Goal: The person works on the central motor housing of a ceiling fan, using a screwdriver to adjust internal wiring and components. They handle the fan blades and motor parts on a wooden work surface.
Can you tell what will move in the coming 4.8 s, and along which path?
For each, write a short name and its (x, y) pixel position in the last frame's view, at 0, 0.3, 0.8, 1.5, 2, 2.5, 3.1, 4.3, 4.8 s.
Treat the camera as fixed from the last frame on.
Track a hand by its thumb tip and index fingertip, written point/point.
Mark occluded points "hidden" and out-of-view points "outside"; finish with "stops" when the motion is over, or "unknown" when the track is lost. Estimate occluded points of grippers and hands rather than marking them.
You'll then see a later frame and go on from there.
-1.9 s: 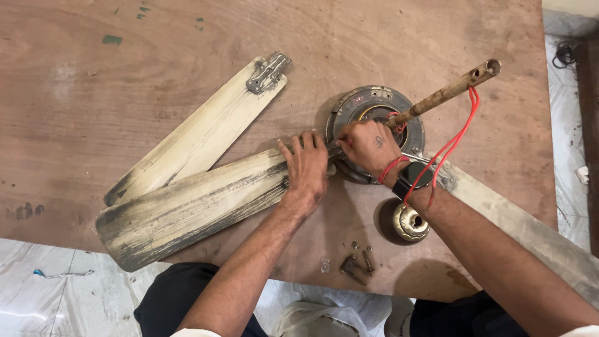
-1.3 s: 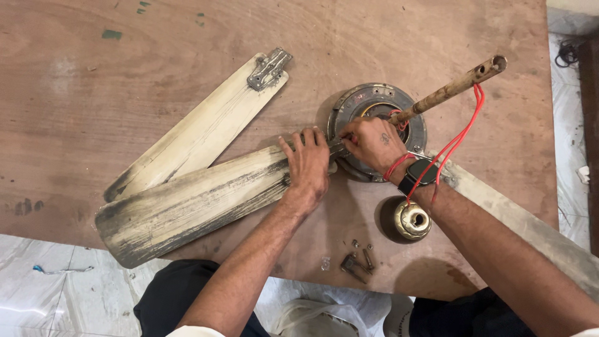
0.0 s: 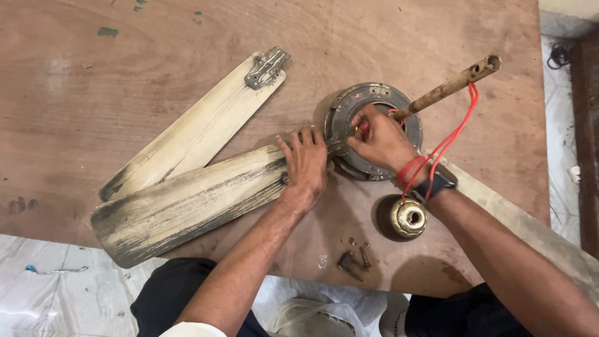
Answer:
red-handled screwdriver: (365, 129) (382, 139) (413, 141) (514, 88) (473, 65) (492, 69) (390, 126) (370, 123) (366, 121)
metal fan downrod with red wires: (445, 90) (445, 90) (445, 90) (428, 107) (422, 104) (429, 98) (440, 85) stops
left hand: (329, 167)/(311, 128) (313, 171)/(311, 129) (315, 170)/(311, 130) (315, 179)/(310, 136) (313, 177)/(313, 140) (318, 172)/(315, 135) (328, 176)/(316, 130) (322, 161)/(317, 125) (323, 161)/(317, 125)
right hand: (350, 139)/(359, 125) (373, 156)/(365, 132) (404, 160)/(414, 125) (455, 90)/(481, 94) (460, 78)/(478, 76) (473, 67)/(477, 38) (383, 132)/(384, 116) (383, 124)/(378, 97) (377, 120)/(373, 95)

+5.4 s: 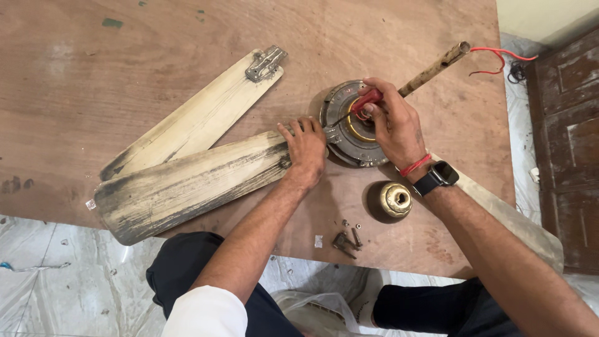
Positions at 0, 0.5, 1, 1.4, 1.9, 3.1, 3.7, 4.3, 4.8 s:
red-handled screwdriver: (360, 103) (352, 107) (347, 109) (347, 107) stops
right hand: (370, 105)/(366, 80) (359, 105)/(368, 92) (356, 101)/(361, 92) (358, 98)/(360, 87) (352, 103)/(359, 89) (358, 101)/(367, 85) (358, 96)/(357, 81) (358, 92)/(360, 83) (354, 91)/(361, 83)

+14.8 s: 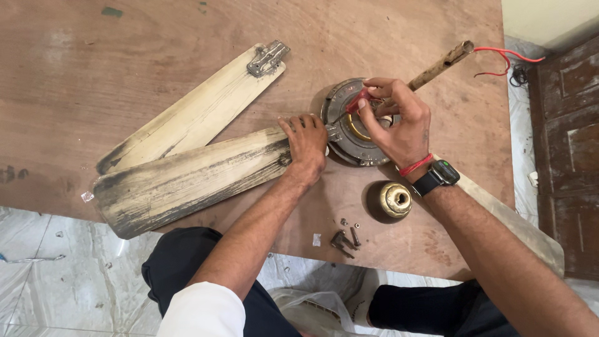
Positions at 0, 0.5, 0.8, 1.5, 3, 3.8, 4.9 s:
red-handled screwdriver: (353, 104) (354, 105) (352, 108) (350, 107) (384, 110) stops
left hand: (310, 152)/(309, 115) (311, 148)/(309, 114) (310, 153)/(309, 115) (311, 148)/(309, 115) (316, 154)/(320, 118) stops
right hand: (363, 100)/(374, 94) (363, 100)/(374, 96) (361, 98)/(372, 96) (361, 100)/(372, 98) (383, 112)/(392, 103) (387, 110)/(396, 99) (386, 112)/(393, 105)

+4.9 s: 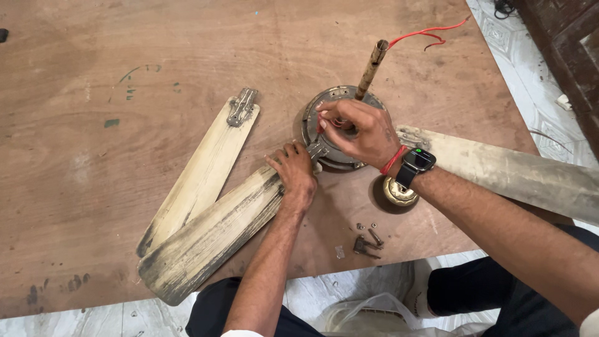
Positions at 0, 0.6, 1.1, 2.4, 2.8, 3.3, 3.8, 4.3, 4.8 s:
red-handled screwdriver: (320, 125) (318, 125) (317, 126) (316, 124) (316, 122) (316, 122) (323, 128) (414, 229) (438, 227)
left hand: (308, 175)/(294, 142) (308, 174)/(295, 142) (302, 175)/(294, 143) (303, 172)/(293, 142) (300, 171)/(293, 143) (301, 173)/(293, 142) (300, 176)/(289, 140) (317, 197)/(294, 152) (374, 271)/(361, 230)
right hand: (324, 123)/(327, 115) (324, 121)/(325, 114) (318, 125)/(322, 112) (321, 121)/(322, 110) (320, 122)/(323, 106) (315, 125)/(323, 114) (328, 127)/(334, 112) (423, 229)/(429, 214) (445, 226)/(457, 209)

